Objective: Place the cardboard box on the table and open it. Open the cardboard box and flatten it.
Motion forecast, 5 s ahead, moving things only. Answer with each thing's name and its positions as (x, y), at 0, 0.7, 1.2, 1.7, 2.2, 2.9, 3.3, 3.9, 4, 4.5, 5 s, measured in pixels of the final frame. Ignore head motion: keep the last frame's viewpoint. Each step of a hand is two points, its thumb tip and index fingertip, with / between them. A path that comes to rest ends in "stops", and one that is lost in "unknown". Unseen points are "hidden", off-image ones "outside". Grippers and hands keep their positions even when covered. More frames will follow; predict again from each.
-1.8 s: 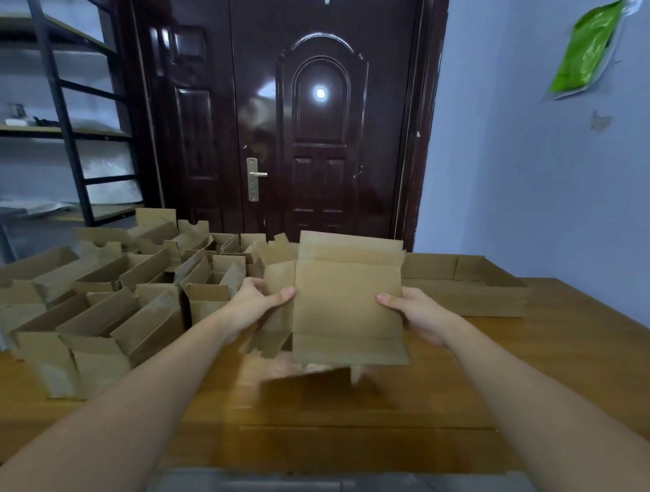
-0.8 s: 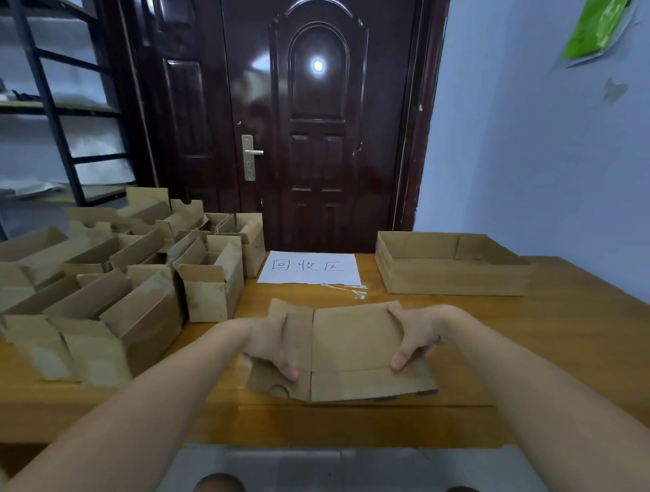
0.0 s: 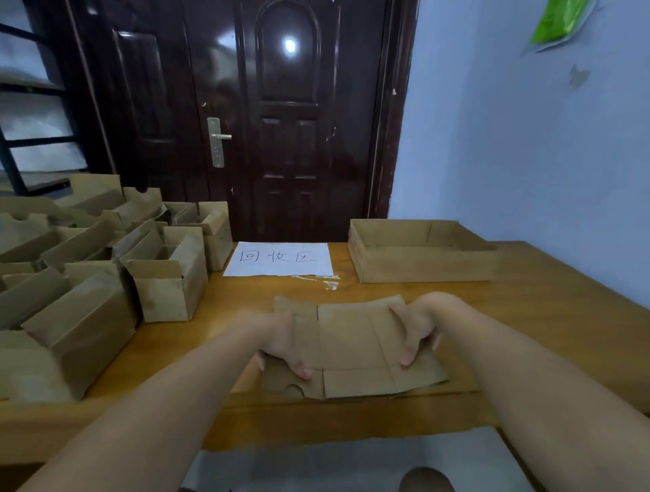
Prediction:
flattened brown cardboard box with notched flap: (351, 347) (446, 317) (446, 316) (438, 317) (449, 306) stops
small brown cardboard box: (56, 340) (56, 340) (56, 340) (56, 340) (56, 340) (56, 340) (104, 342) (179, 336) (196, 331) (281, 309) (283, 297)
left hand: (312, 378)/(296, 334) (423, 336)/(393, 300) (424, 337)/(388, 295) (425, 335)/(391, 295) (343, 290)/(331, 264) (83, 289)/(85, 269) (71, 312)/(67, 295) (198, 304)/(169, 306) (219, 301)/(185, 303) (284, 308)/(268, 289) (270, 296)/(275, 285)
right hand: (405, 362)/(390, 308) (498, 333)/(473, 279) (505, 335)/(464, 301) (474, 349)/(447, 302) (363, 292)/(357, 266) (74, 320)/(75, 277) (36, 356)/(60, 322) (174, 336)/(201, 323) (201, 329)/(219, 319) (304, 318)/(311, 300) (300, 346)/(307, 269)

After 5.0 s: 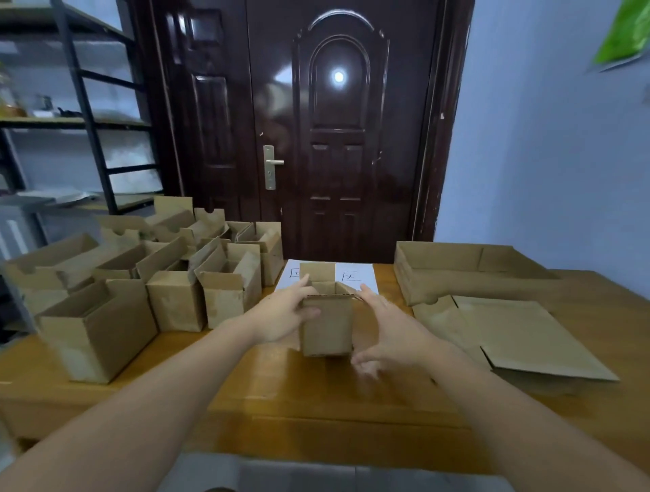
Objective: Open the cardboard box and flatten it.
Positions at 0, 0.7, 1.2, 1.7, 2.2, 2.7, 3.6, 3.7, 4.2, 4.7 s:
small brown cardboard box: (327, 314) (339, 297) (342, 332) (341, 325) (348, 325) (349, 334) (344, 331) stops
strip of clear tape: hidden (339, 285) (341, 298) (344, 284) (344, 288) (346, 299) stops
left hand: (320, 312)/(325, 302) (329, 267)/(320, 255) (347, 307)/(330, 291) (345, 312)/(327, 267) (346, 322)/(336, 275) (348, 330)/(342, 286) (341, 337)/(340, 318) (342, 335)/(339, 319) (343, 328)/(342, 316) (351, 337)/(343, 316)
right hand: (348, 362)/(355, 288) (351, 261)/(351, 277) (347, 277)/(355, 306) (353, 269)/(347, 308) (357, 267)/(354, 306) (358, 281)/(363, 288) (351, 340)/(351, 315) (351, 338)/(351, 316) (352, 339)/(356, 322) (345, 327)/(353, 321)

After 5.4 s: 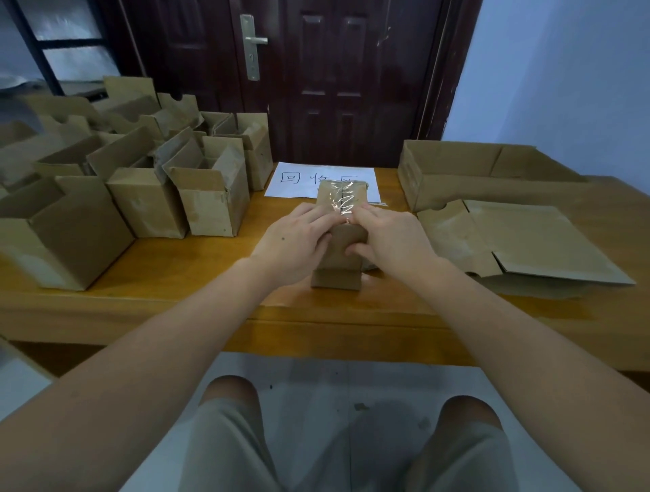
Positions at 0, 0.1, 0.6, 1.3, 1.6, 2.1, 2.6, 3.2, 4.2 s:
left hand: (329, 234)/(341, 214) (336, 249)/(341, 216) (349, 248)/(340, 224) (345, 256)/(338, 221) (340, 244)/(338, 219) (340, 251)/(340, 216) (329, 247)/(328, 245) (335, 241)/(334, 238) (333, 228)/(335, 225)
right hand: (347, 249)/(357, 227) (346, 245)/(357, 226) (344, 236)/(356, 224) (353, 249)/(354, 225) (355, 250)/(354, 221) (350, 247)/(352, 246) (351, 246)/(353, 237) (347, 242)/(348, 230) (353, 222)/(348, 216)

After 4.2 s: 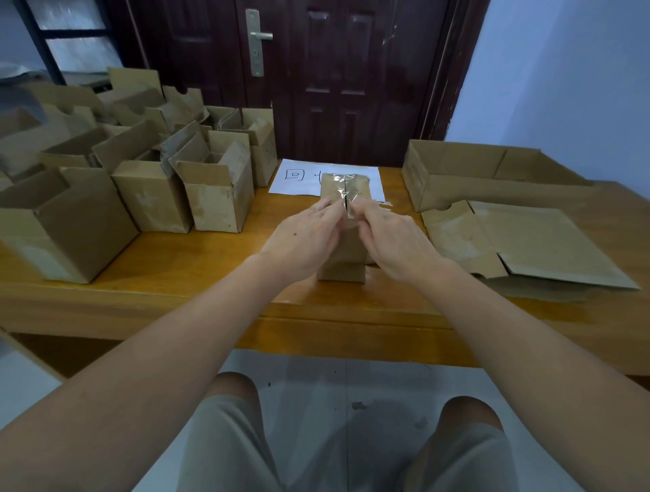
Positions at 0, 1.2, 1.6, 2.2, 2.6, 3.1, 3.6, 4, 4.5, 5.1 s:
small brown cardboard box: (344, 230) (348, 231) (350, 240) (339, 258) (346, 261) (344, 260) (344, 258) (344, 258) (345, 255) (341, 249)
strip of clear tape: (346, 195) (344, 201) (340, 206) (332, 207) (347, 218) (338, 215) (340, 214) (343, 215) (345, 222) (341, 223)
left hand: (340, 225)/(343, 222) (359, 241)/(341, 204) (343, 238)/(331, 215) (302, 207)/(318, 185) (334, 208)/(337, 193) (333, 200)/(333, 187) (331, 188)/(326, 193) (336, 190)/(324, 197) (337, 199)/(329, 200) (339, 206)/(329, 210)
right hand: (361, 220)/(356, 214) (352, 223)/(346, 215) (349, 211)/(343, 205) (339, 215)/(336, 225) (358, 196)/(354, 189) (344, 197)/(337, 196) (346, 200)/(339, 185) (347, 192)/(344, 188) (348, 192)/(348, 195) (346, 201)/(348, 208)

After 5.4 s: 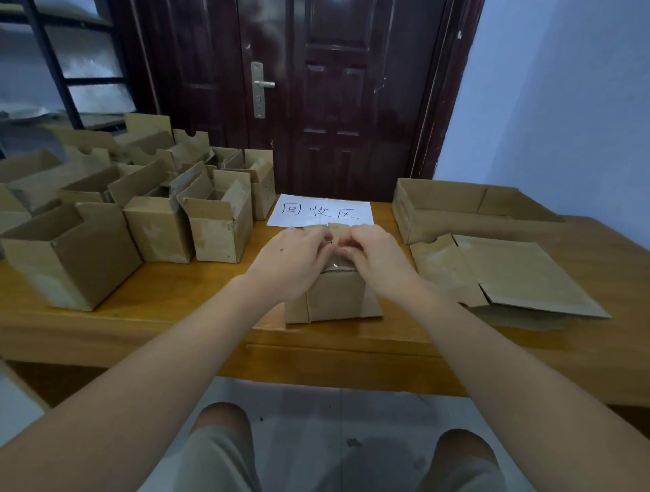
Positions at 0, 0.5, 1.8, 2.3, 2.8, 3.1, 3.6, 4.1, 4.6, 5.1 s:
small brown cardboard box: (334, 278) (333, 277) (326, 266) (327, 266) (330, 274) (330, 274) (330, 274) (330, 274) (324, 268) (330, 271)
strip of clear tape: (336, 255) (336, 257) (333, 259) (340, 251) (375, 198) (404, 194) (427, 210) hidden hidden hidden
left hand: (333, 241)/(331, 240) (332, 245)/(330, 250) (337, 270)/(329, 265) (336, 249)/(329, 256) (370, 192)/(361, 190) (404, 190)/(390, 192) (401, 218)/(392, 200) (342, 202)/(341, 186) (291, 242)/(316, 214) (301, 247)/(315, 216)
right hand: (340, 248)/(339, 249) (335, 253)/(332, 243) (341, 274)/(336, 261) (337, 259)/(341, 242) (383, 203)/(382, 199) (411, 201)/(411, 193) (437, 204)/(431, 201) (370, 213)/(369, 193) (322, 252)/(320, 233) (374, 223)/(346, 218)

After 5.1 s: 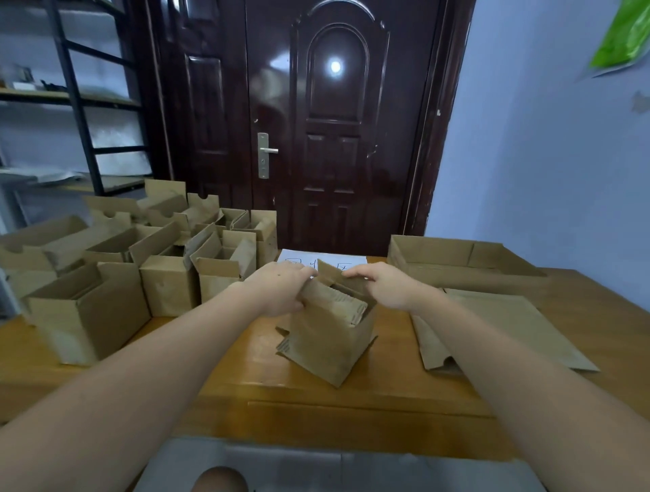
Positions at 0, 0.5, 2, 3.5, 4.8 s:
small brown cardboard box: (330, 325) (330, 318) (326, 313) (336, 305) (420, 292)
left hand: (302, 303)/(316, 273) (315, 303)/(311, 295) (279, 284)/(273, 295) (312, 326)/(307, 268) (388, 311)/(385, 251)
right hand: (369, 280)/(344, 275) (354, 281)/(364, 268) (377, 299)/(374, 283) (370, 305)/(386, 264) (441, 285)/(456, 255)

